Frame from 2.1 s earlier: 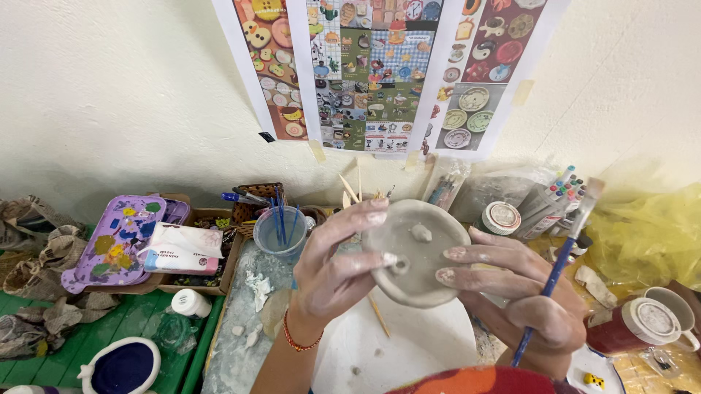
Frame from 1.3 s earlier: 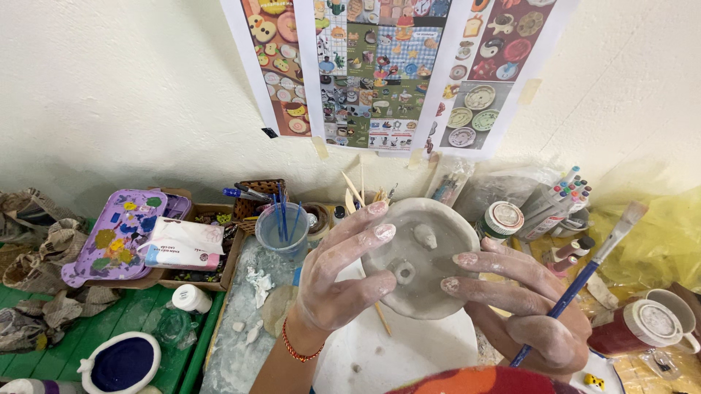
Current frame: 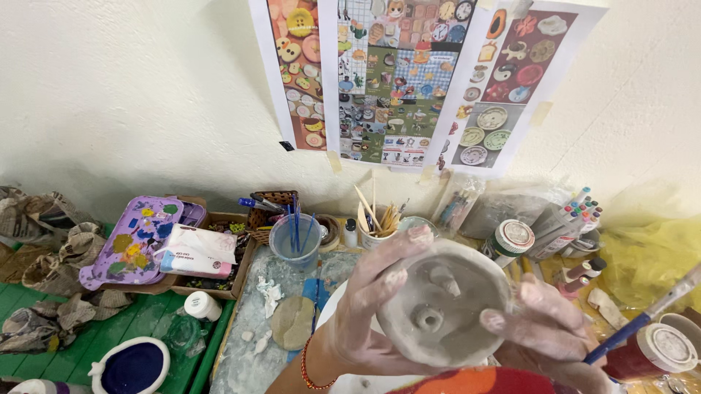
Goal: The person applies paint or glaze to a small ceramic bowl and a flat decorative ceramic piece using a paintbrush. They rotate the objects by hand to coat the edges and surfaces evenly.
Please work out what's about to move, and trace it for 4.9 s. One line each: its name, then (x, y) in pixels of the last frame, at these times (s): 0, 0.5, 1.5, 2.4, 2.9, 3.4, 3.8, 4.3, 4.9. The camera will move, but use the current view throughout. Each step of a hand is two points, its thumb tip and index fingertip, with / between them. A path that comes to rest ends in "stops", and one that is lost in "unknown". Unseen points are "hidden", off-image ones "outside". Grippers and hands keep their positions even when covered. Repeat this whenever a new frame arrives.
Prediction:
small grey clay bowl: (444, 303) (425, 266) (436, 259) (431, 248) (421, 279) (420, 283) (431, 287) (432, 284) (431, 280)
blue-handled paintbrush: (641, 318) (537, 278) (517, 260) (511, 268) (526, 281) (556, 287) (535, 283) (523, 296) (522, 304)
left hand: (457, 372)/(400, 276) (451, 308)/(373, 266) (434, 312)/(421, 210) (439, 293)/(410, 196) (443, 339)/(371, 213) (467, 316)/(372, 315) (426, 356)/(413, 257) (447, 383)/(429, 282) (425, 330)/(416, 307)
right hand: (490, 335)/(499, 319) (484, 270)/(521, 272) (438, 264)/(493, 259) (437, 257)/(486, 257) (437, 291)/(503, 289) (460, 290)/(526, 288) (441, 289)/(513, 293) (441, 276)/(504, 296) (441, 280)/(499, 305)

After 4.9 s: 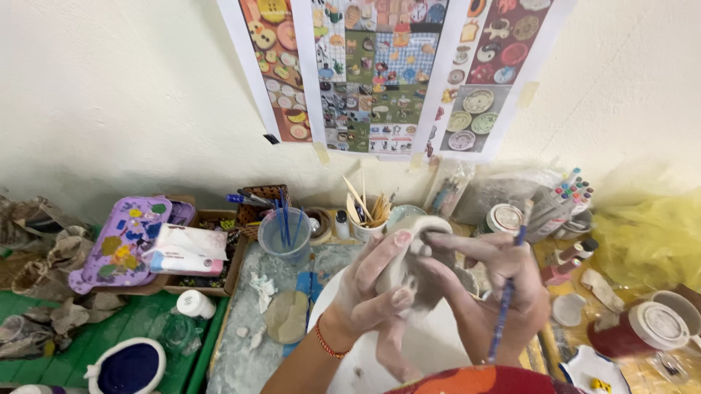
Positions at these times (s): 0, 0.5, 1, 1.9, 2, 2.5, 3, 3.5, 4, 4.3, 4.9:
small grey clay bowl: (418, 263) (431, 312) (403, 254) (398, 251) (393, 244) (383, 233) (423, 235) (419, 231) (410, 229) (393, 234) (391, 243)
blue-handled paintbrush: (508, 282) (618, 271) (480, 305) (483, 312) (514, 297) (576, 257) (527, 277) (533, 287) (598, 282) (595, 298) (572, 281)
left hand: (414, 313)/(404, 290) outside/(412, 362) (364, 379)/(366, 265) (373, 350)/(366, 236) (422, 261)/(410, 229) (414, 265)/(298, 196) (441, 280)/(371, 171) (437, 275)/(369, 171) (419, 274)/(344, 154) (390, 277)/(340, 153) (384, 286)/(343, 158)
right hand: (429, 263)/(485, 284) (610, 351)/(567, 320) (499, 331)/(507, 300) (495, 326)/(497, 292) (536, 312)/(527, 291) (567, 234)/(560, 243) (505, 280)/(511, 273) (520, 288)/(526, 286) (620, 273)/(609, 277) (639, 300)/(608, 298) (617, 275)/(585, 288)

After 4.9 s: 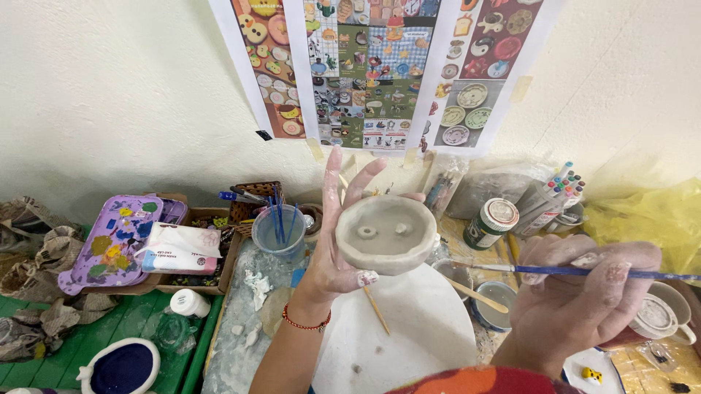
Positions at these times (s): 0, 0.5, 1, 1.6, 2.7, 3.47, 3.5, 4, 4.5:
small grey clay bowl: (386, 234) (382, 206) (407, 212) (408, 216) (386, 226) (406, 209) (404, 209) (401, 207) (520, 259)
blue-handled paintbrush: (570, 271) (557, 274) (521, 348) (551, 363) (482, 227) (462, 212) (462, 212) (458, 244) (588, 286)
left hand: (378, 279)/(336, 146) (385, 255)/(305, 139) (408, 261)/(328, 145) (410, 264)/(332, 150) (436, 257)/(291, 232) (400, 266)/(359, 175) (394, 263)/(359, 173) (355, 196)/(378, 167) (454, 214)/(475, 206)
right hand: (615, 266)/(583, 278) (548, 271)/(557, 270) (507, 335)/(516, 337) (535, 345)/(542, 349) (398, 291)/(466, 246) (441, 241)/(442, 201) (440, 242)/(442, 200) (375, 250)/(448, 222) (486, 325)/(572, 290)

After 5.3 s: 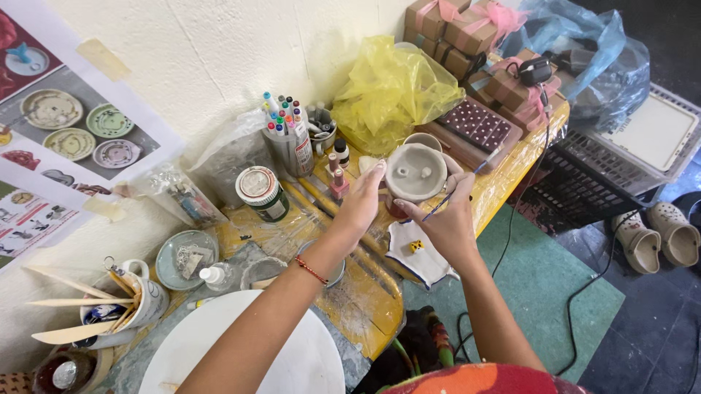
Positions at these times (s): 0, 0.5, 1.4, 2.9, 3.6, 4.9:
small grey clay bowl: (416, 172) (397, 165) stops
blue-handled paintbrush: (455, 192) (452, 213) (447, 246) (471, 273) (299, 342) (263, 391)
white hexagonal dish with blue rim: (419, 252) (419, 252) (419, 252) (404, 262) outside outside
tiny yellow figurine: (416, 245) (416, 245) (412, 242) (360, 281) stops
left hand: (376, 169)/(385, 166) (336, 222)/(348, 211) (400, 288)/(399, 273) (399, 281)/(400, 273) outside outside
right hand: (398, 202)/(446, 179) (448, 293)/(414, 272) (408, 255)/(431, 240) (445, 273)/(456, 277) outside/(309, 372) outside/(266, 383)

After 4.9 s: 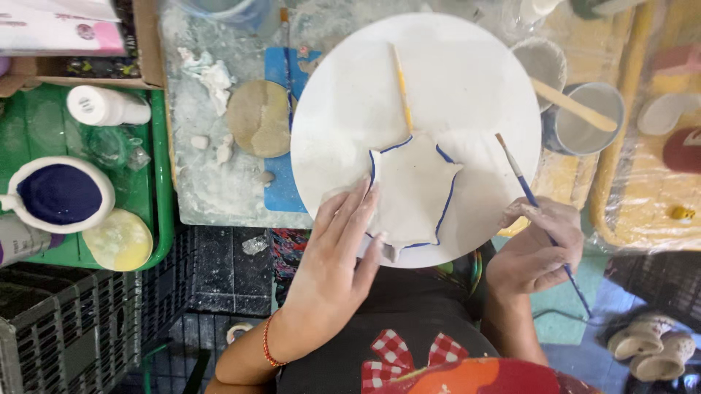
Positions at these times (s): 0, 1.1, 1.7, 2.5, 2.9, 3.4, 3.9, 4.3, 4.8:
blue-handled paintbrush: (542, 222) (421, 94) (476, 92) (517, 134) (475, 124) (478, 164) (522, 187) (524, 175) (520, 194)
white hexagonal dish with blue rim: (412, 195) (391, 208) (389, 201) (389, 201) (389, 201) (389, 201) (389, 201) (417, 191) (404, 204)
thin wooden sculpting stick: (403, 88) (406, 95) (434, 84) (466, 119) (434, 118) (429, 134) stops
left hand: (377, 240)/(369, 187) (353, 205)/(353, 169) (271, 200)/(239, 183) (264, 190)/(253, 178) (261, 185)/(252, 174) (259, 184)/(253, 173) (397, 250)/(337, 184) (423, 233)/(395, 167) (429, 244)/(338, 172)
right hand: (564, 260)/(537, 216) (394, 125)/(410, 79) (421, 117)/(442, 111) (449, 137)/(480, 154) (420, 134)/(449, 147) (467, 161)/(457, 152) (513, 168)/(510, 152) (514, 175)/(511, 152) (518, 195)/(510, 172)

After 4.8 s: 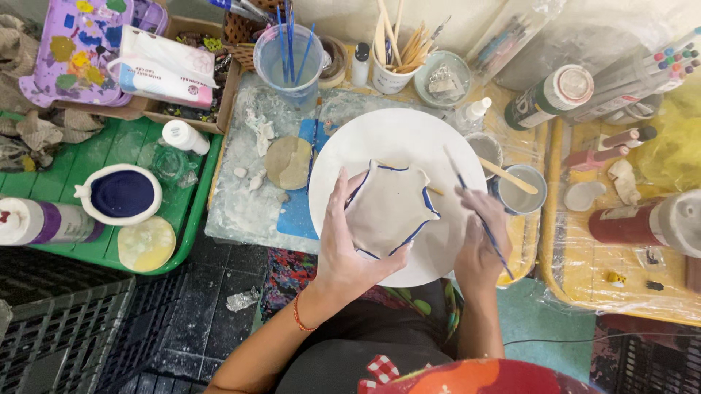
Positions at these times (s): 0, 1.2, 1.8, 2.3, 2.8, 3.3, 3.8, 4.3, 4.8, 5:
blue-handled paintbrush: (479, 213) (470, 184) (490, 235) (488, 234) (483, 235) (466, 247) (478, 240) (502, 246) (497, 252) (494, 252)
white hexagonal dish with blue rim: (388, 209) (383, 225) (389, 217) (382, 219) (388, 220) (388, 223) (393, 228) (411, 239) stops
thin wooden sculpting stick: (434, 189) (410, 169) (412, 163) stops
left hand: (406, 243)/(340, 170) (362, 219)/(346, 169) (364, 230)/(339, 175) (374, 245)/(339, 180) (374, 242)/(335, 179) (367, 225)/(345, 175) (385, 241)/(368, 182) (387, 246)/(365, 188) (388, 243)/(362, 186) (387, 240)/(363, 183)
right hand: (477, 214)/(470, 197) (441, 186)/(447, 179) (500, 247)/(482, 220) (488, 231)/(484, 218) (480, 232)/(480, 226) (464, 246)/(461, 244) (480, 239)/(476, 238) (505, 248)/(499, 244) (502, 251)/(492, 243) (500, 255)/(490, 242)

